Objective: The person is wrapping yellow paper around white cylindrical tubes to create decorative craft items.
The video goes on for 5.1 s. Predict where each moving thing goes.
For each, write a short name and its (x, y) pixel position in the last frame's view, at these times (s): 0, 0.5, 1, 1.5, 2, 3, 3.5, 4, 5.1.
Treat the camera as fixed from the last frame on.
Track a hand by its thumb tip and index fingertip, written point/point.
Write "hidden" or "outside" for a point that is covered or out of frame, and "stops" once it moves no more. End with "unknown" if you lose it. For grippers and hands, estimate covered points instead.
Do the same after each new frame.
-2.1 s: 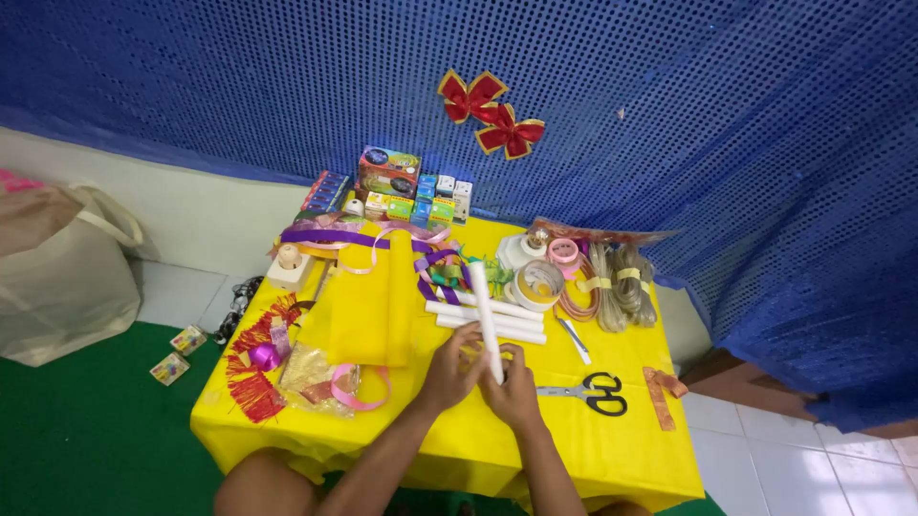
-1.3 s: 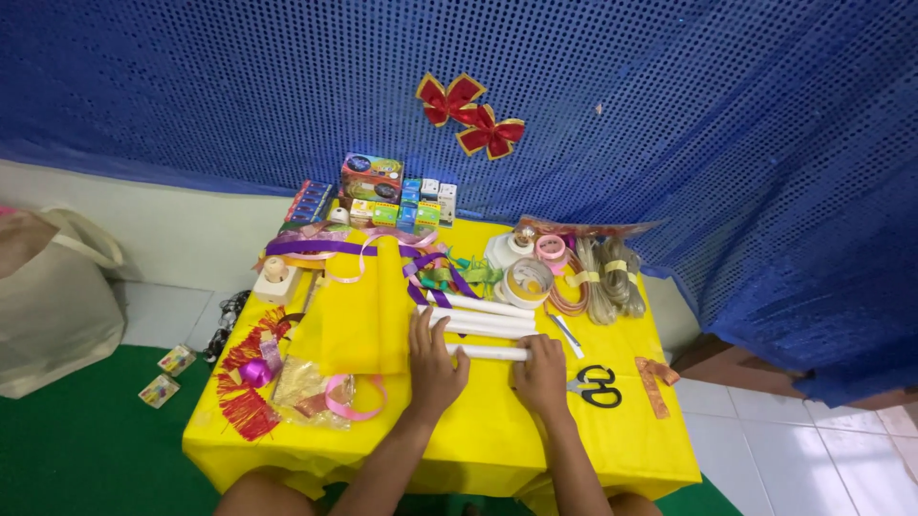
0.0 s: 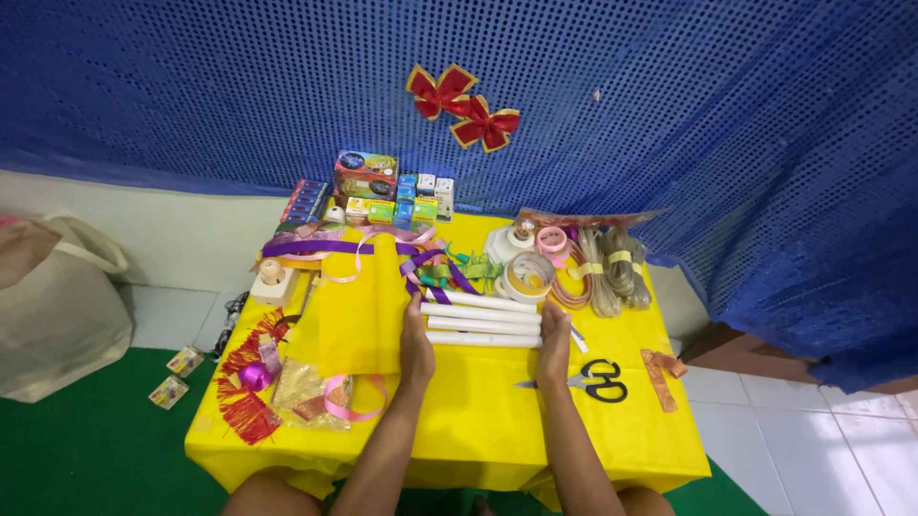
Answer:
left hand: (411, 308)/(418, 294) (467, 366)/(467, 353) (400, 351)/(377, 325) (400, 348)/(381, 325) (394, 327)/(367, 296) (380, 332)/(365, 300) (373, 332)/(363, 301) (388, 339)/(369, 301) (386, 326)/(363, 295)
right hand: (571, 315)/(550, 298) (536, 334)/(526, 333) (496, 349)/(492, 349) (492, 351)/(488, 350) (478, 359)/(481, 349) (394, 381)/(406, 356) (400, 372)/(409, 351) (404, 376)/(398, 341) (399, 378)/(418, 326)

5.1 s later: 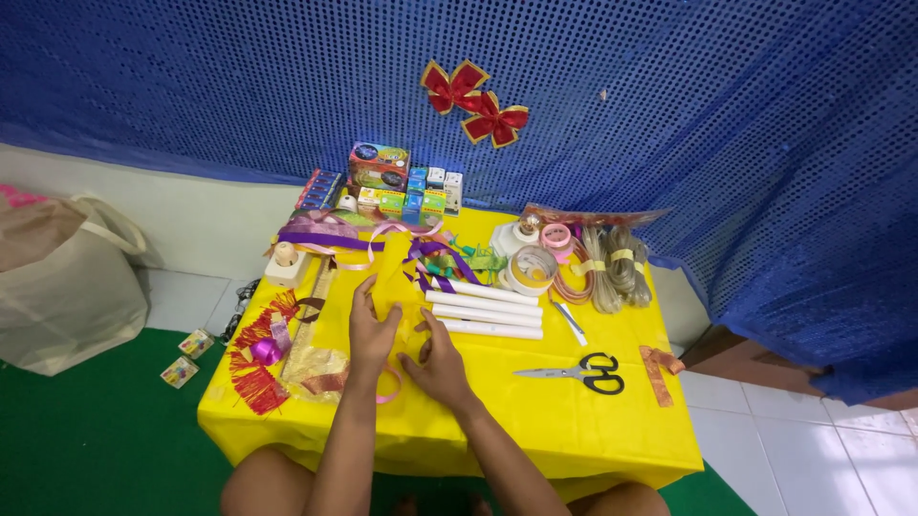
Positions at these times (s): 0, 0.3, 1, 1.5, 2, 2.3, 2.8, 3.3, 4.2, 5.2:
yellow paper sheet: (397, 287) (398, 286) (403, 289) (403, 288) (400, 286) (399, 287) (398, 284) (382, 283) (373, 283) (350, 259)
purple ribbon: (370, 245) (370, 245) (370, 245) (370, 245) (370, 245) (370, 245) (370, 245) (370, 245) (404, 290) (399, 330)
left hand: (393, 307)/(372, 276) (394, 306)/(371, 277) (398, 303)/(383, 276) (400, 305)/(386, 278) (394, 311)/(380, 281) (396, 318)/(382, 284) (391, 316)/(377, 282) (378, 308)/(352, 282) (365, 305)/(331, 290) (338, 257)/(309, 238)
right hand: (403, 358)/(423, 309) (399, 359)/(418, 311) (401, 357)/(415, 320) (413, 354)/(426, 309) (421, 314)/(415, 331) (419, 305)/(414, 324) (418, 316)/(416, 326) (418, 322)/(419, 324) (420, 323)/(418, 327) (486, 418)/(472, 441)

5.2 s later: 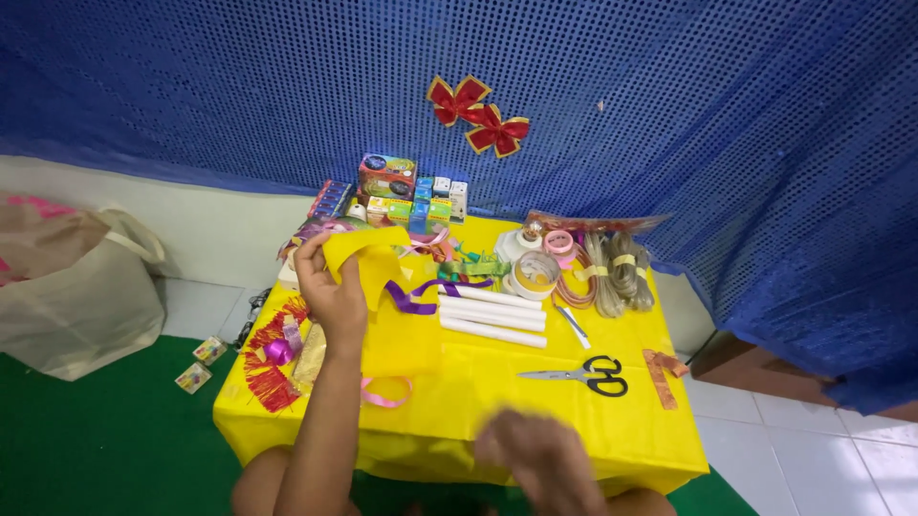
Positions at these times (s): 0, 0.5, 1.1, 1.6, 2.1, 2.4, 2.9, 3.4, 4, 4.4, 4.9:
yellow paper sheet: (364, 258) (376, 257) (435, 309) (458, 349) (474, 354) (507, 351) (542, 382) (542, 409) (544, 409) (542, 410) (560, 368)
yellow paper sheet: (379, 291) (414, 283) (374, 315) (380, 316) (387, 319) (393, 302) (402, 288) (409, 265) (361, 204) (390, 217) (394, 239)
purple ribbon: (409, 301) (432, 312) (330, 287) (330, 287) (330, 287) (330, 287) (409, 320) (438, 299) (407, 219) (445, 239) (394, 260)
left hand: (353, 255)/(327, 238) (368, 252)/(338, 232) (442, 324)/(428, 295) (469, 387)/(454, 356) (413, 332)/(417, 330) (396, 322)/(402, 321) (393, 301)/(397, 290) (399, 249)/(402, 247) (393, 184)/(404, 139) (407, 227)/(442, 205) (446, 304)/(459, 295)

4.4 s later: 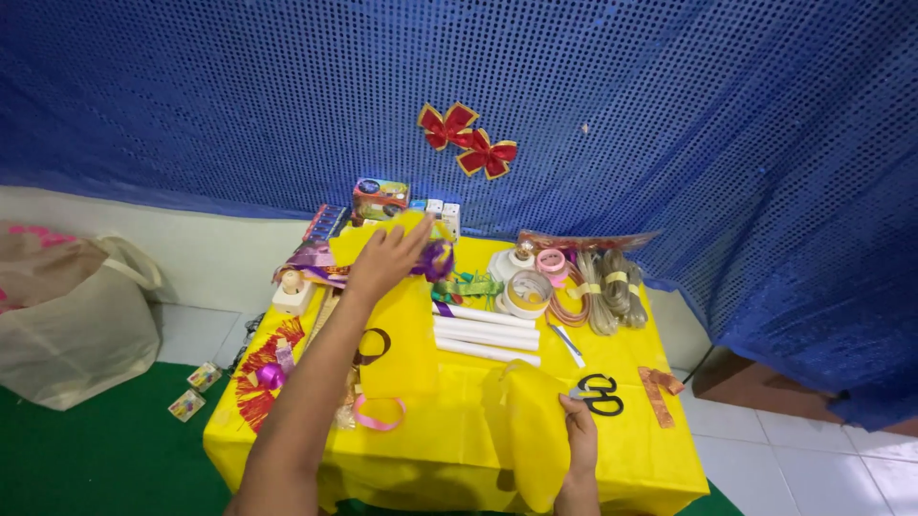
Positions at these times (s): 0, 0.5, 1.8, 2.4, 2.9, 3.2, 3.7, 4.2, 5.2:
yellow paper sheet: (536, 430) (552, 386) (418, 373) (420, 375) (426, 381) (428, 380) (429, 384) (431, 384) (449, 288)
yellow paper sheet: (380, 239) (382, 259) stops
purple ribbon: (435, 259) (381, 281) stops
left hand: (397, 248)/(431, 226) (435, 325)/(449, 315) (397, 359)/(414, 332) (399, 358)/(416, 333) (402, 358)/(420, 334) (406, 361)/(421, 334) (409, 362)/(424, 336) (408, 364)/(423, 336) (429, 268)/(426, 260)
right hand: (559, 399)/(540, 378) (548, 380)/(552, 366) (492, 368)/(491, 345) (488, 362)/(500, 342) (596, 510)/outside outside outside outside (492, 336)/(496, 327)

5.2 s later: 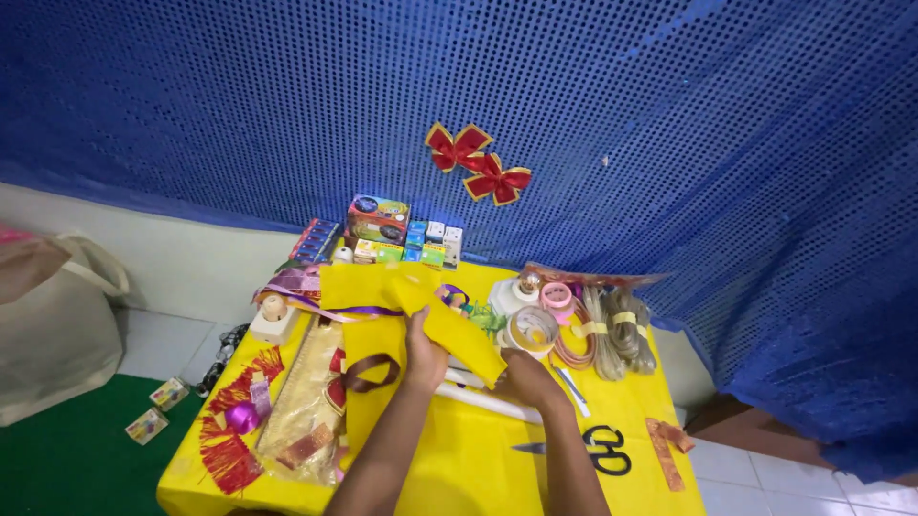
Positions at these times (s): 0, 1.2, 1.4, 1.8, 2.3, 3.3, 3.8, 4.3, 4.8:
white tube: (465, 378) (465, 378) (465, 378) (465, 378) (465, 378) (469, 374) (476, 367) (521, 321) (489, 351)
white tube: hidden (514, 307) (509, 318) (493, 350) (483, 354) (487, 350) (487, 350) (487, 350) hidden
yellow paper sheet: (448, 324) (458, 342) (421, 320) (408, 320) (393, 315) (395, 315) (388, 309) (393, 311) (460, 349)
left hand: (428, 301)/(423, 289) (440, 326)/(450, 314) (402, 307)/(408, 287) (380, 310)/(384, 280) (358, 309)/(362, 279) (359, 305)/(369, 278) (353, 307)/(355, 277) (371, 304)/(364, 285) (453, 334)/(455, 313)
right hand: (492, 382)/(494, 369) (523, 350)/(525, 324) (519, 355)/(521, 325) (514, 373)/(499, 355) (506, 374)/(493, 361) (492, 382)/(487, 369) (497, 381)/(494, 368) (526, 350)/(533, 331) (491, 364)/(495, 347)

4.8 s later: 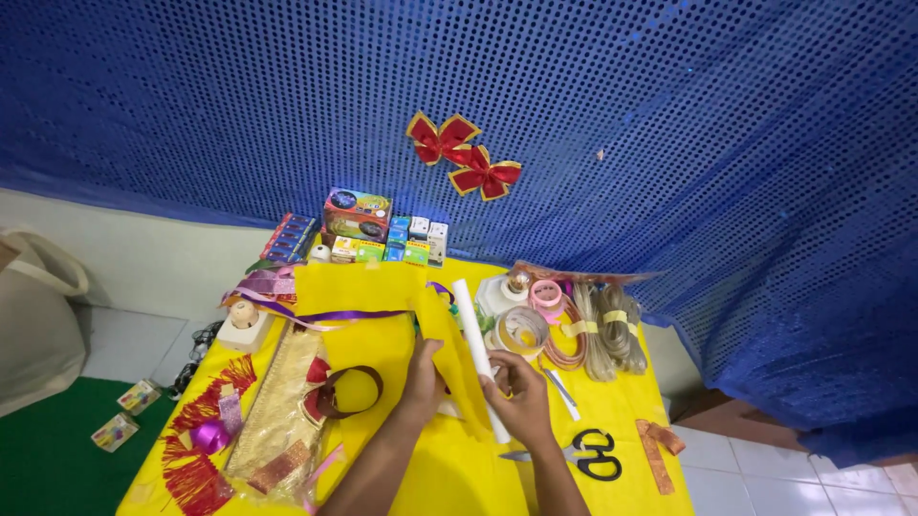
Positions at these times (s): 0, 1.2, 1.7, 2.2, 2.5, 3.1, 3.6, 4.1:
white tube: (480, 361) (491, 326) (448, 320) (443, 316) (433, 315) (437, 329) (444, 329) (451, 328)
yellow paper sheet: (450, 358) (445, 358) (416, 345) (420, 345) (421, 343) (432, 346) stops
left hand: (443, 343)/(445, 319) (453, 335)/(445, 323) (410, 317)/(396, 305) (417, 317)/(401, 301) (417, 317)/(403, 297) (424, 340)/(415, 307) (425, 345)/(415, 316) (422, 339)/(415, 307)
right hand: (483, 376)/(487, 357) (482, 374)/(487, 366) (495, 363)/(488, 349) (482, 367)/(483, 362) (484, 366)/(486, 347) (495, 369)/(510, 358) (502, 372)/(517, 362) (500, 374)/(515, 364)

